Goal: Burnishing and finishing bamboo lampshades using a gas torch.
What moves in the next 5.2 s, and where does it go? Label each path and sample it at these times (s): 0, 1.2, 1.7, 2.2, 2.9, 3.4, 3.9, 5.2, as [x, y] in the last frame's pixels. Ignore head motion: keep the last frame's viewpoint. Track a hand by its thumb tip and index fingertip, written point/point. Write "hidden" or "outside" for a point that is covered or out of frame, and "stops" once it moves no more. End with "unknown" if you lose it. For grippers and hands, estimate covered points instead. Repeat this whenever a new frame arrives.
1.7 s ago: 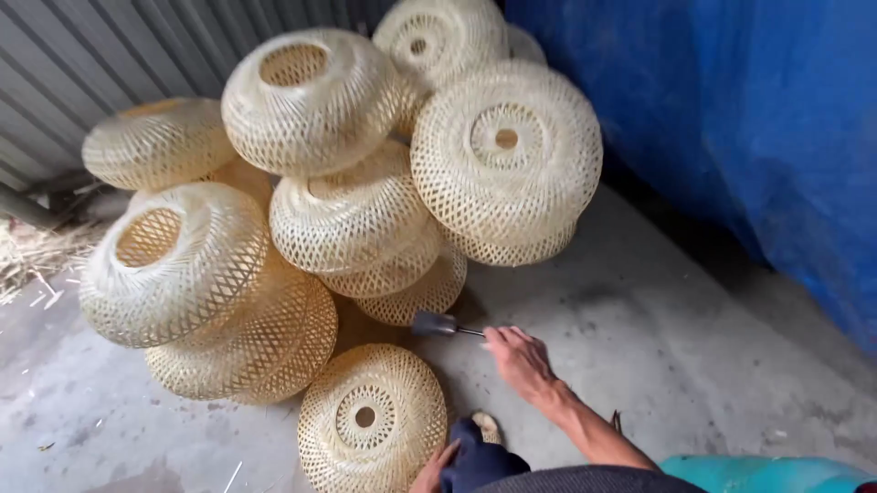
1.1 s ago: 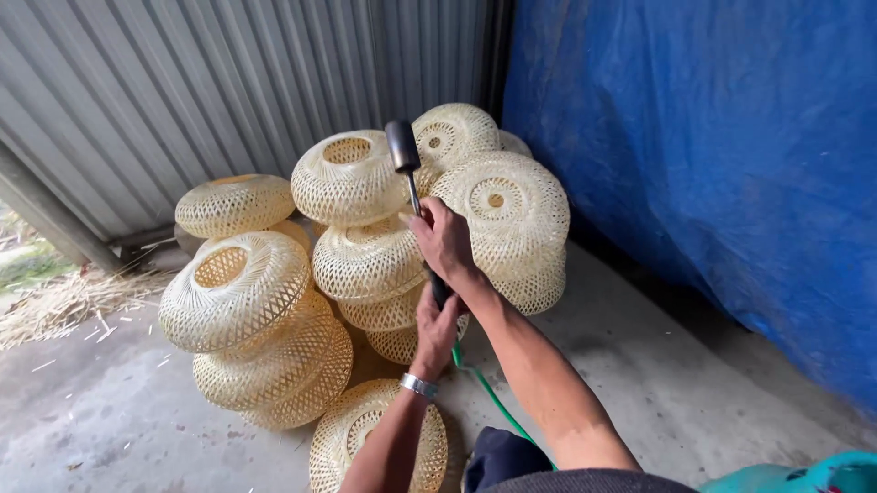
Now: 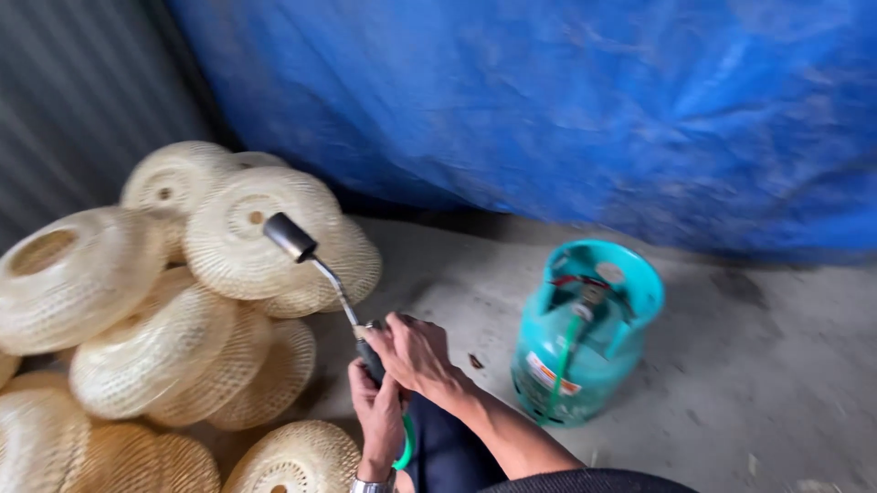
gas torch with green hose: [343, 301] [373, 294] [341, 305] [309, 330] [294, 356] [204, 422] [241, 401] [319, 406]
red lighter: hidden hidden hidden hidden [453, 334] [264, 421] hidden [163, 438]
left hand: [398, 365]/[387, 362] [417, 361]/[400, 363] [383, 366]/[368, 362] [346, 391]/[340, 388] [335, 388]/[338, 381] [267, 430]/[273, 425] [298, 428]/[260, 422] [179, 435]/[184, 429]
right hand: [371, 336]/[381, 331] [385, 318]/[402, 325] [498, 258]/[501, 258] [590, 296]/[584, 297] [450, 320]/[442, 309] [297, 444]/[276, 424] [277, 438]/[272, 419] [351, 432]/[363, 446]

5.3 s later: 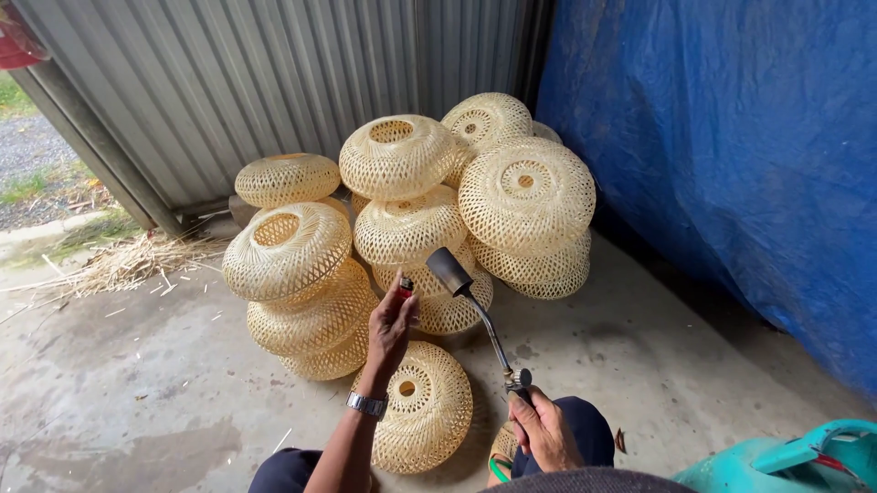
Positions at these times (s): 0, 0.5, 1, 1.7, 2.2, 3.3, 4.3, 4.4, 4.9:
gas torch with green hose: [502, 353] [494, 333] [445, 256] [419, 278] [423, 269] [473, 267] [481, 265] [482, 266] [485, 273]
red lighter: [404, 289] [380, 299] [321, 305] [292, 320] [304, 331] [473, 303] [759, 330] [851, 388] outside
left hand: [412, 296]/[413, 289] [372, 288]/[393, 284] [309, 277]/[337, 291] [294, 293]/[310, 312] [294, 310]/[325, 322] [466, 311]/[484, 307] [487, 314]/[494, 309] stops
right hand: [516, 397]/[513, 415] [524, 367]/[521, 386] [495, 274]/[493, 266] [465, 291]/[470, 287] [468, 290]/[468, 287] [480, 314]/[475, 314] [730, 344]/[729, 355] [826, 390]/[830, 404] outside

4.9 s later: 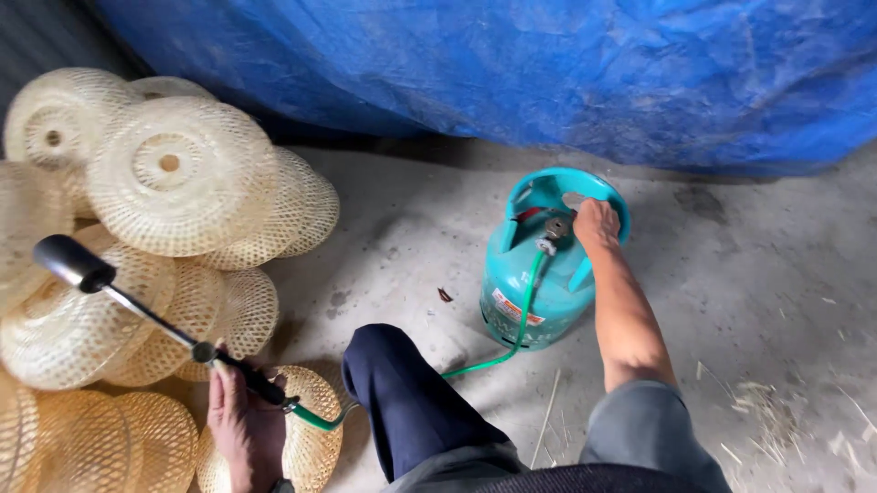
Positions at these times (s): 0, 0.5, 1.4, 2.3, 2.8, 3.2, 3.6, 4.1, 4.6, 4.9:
gas torch with green hose: [178, 336] [203, 390] [177, 363] [202, 346] [215, 338] [253, 334] [277, 340] [276, 350] [244, 366] [213, 372]
red lighter: [574, 215] [569, 267] hidden hidden hidden hidden hidden hidden hidden hidden
woven bamboo lampshade: [11, 427] [11, 427] [11, 427] outside [144, 492] [225, 446] [258, 428] [269, 431] [277, 440] [244, 438]
left hand: [228, 370]/[226, 346] [247, 408]/[243, 391] [155, 466]/[99, 478] [42, 472]/outside outside/[93, 491] [274, 470]/[200, 452] [292, 474]/[243, 442] [302, 479]/[251, 448] [302, 473]/[263, 443] [254, 472]/[245, 447]
right hand: [581, 218]/[579, 210] [312, 431]/[279, 372] [221, 395]/[233, 382] unknown

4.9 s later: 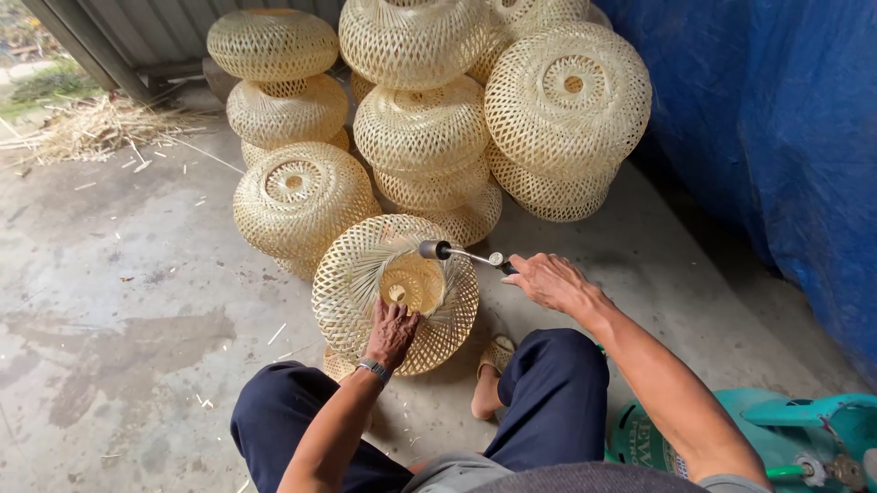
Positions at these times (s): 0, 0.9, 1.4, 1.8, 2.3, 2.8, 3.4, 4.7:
gas torch with green hose: [480, 259] [546, 262] [547, 235] [510, 243] [527, 222] [524, 225] [565, 301] [533, 295]
woven bamboo lampshade: [395, 294] [392, 275] [392, 266] [404, 271] [406, 278] [411, 278] [412, 339] [359, 232]
left hand: [405, 332]/[414, 310] [398, 322]/[408, 298] [386, 322]/[401, 299] [401, 321]/[415, 301] [406, 325]/[419, 306] [403, 320]/[419, 299] [446, 334]/[428, 315] [380, 249]/[363, 226]
right hand: [508, 280]/[525, 274] [580, 294]/[579, 285] [583, 277]/[581, 259] [554, 276]/[558, 248] [564, 250]/[579, 235] [558, 263]/[568, 240] [608, 340]/[604, 317] [582, 335]/[582, 305]

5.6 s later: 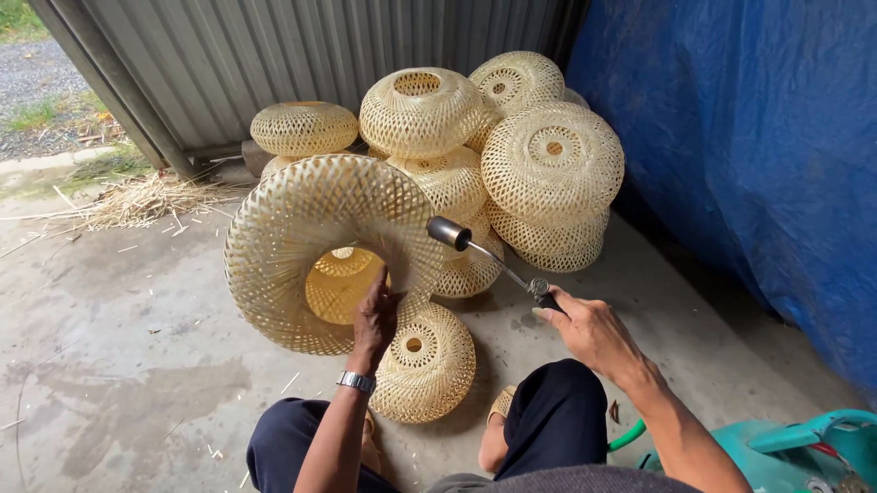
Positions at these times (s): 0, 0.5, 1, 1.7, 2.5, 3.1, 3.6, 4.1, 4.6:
gas torch with green hose: [513, 274] [511, 272] [511, 260] [529, 282] [525, 269] [477, 277] [466, 277] [501, 235] [513, 220]
woven bamboo lampshade: [336, 255] [377, 303] [358, 277] [368, 290] [370, 292] [397, 300] [366, 321] [382, 300] [383, 287]
left hand: [400, 296]/[381, 262] [422, 296]/[408, 288] [403, 319]/[403, 286] [380, 338]/[399, 298] [387, 344]/[411, 319] [401, 353]/[426, 328] [418, 371]/[402, 350] [390, 362]/[393, 356] [378, 356]/[387, 341]
right hand: [544, 317]/[545, 292] [542, 316]/[543, 290] [543, 298]/[543, 278] [565, 311]/[568, 290] [559, 302]/[563, 291] [523, 307]/[520, 285] [511, 300]/[503, 270] [535, 260]/[527, 241] [559, 243]/[550, 230]

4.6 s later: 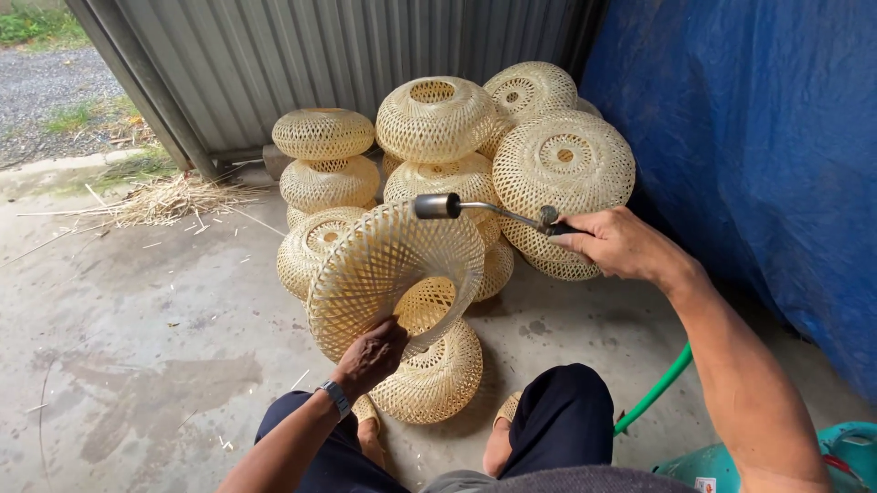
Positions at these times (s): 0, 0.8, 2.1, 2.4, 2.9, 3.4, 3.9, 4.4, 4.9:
gas torch with green hose: [521, 219] [486, 282] [464, 276] [453, 278] [469, 273] [474, 291] [490, 292] [484, 282] [485, 267]
woven bamboo lampshade: [395, 283] [401, 277] [393, 251] [400, 244] [416, 256] [439, 256] [466, 268] [445, 283] [417, 290]
left hand: [387, 350]/[397, 336] [423, 353]/[422, 304] [399, 330]/[398, 324] [398, 324]/[400, 316] [399, 327]/[406, 314] [397, 337]/[403, 325] [404, 338]/[418, 328] [438, 350]/[433, 330] [470, 326]/[463, 312]
right hand: [565, 241]/[557, 230] [520, 321]/[526, 291] [480, 289]/[504, 280] [482, 296]/[502, 287] [492, 293]/[508, 284] [509, 313]/[523, 310] [527, 319]/[517, 308] [516, 313]/[519, 295] [514, 307]/[515, 272]

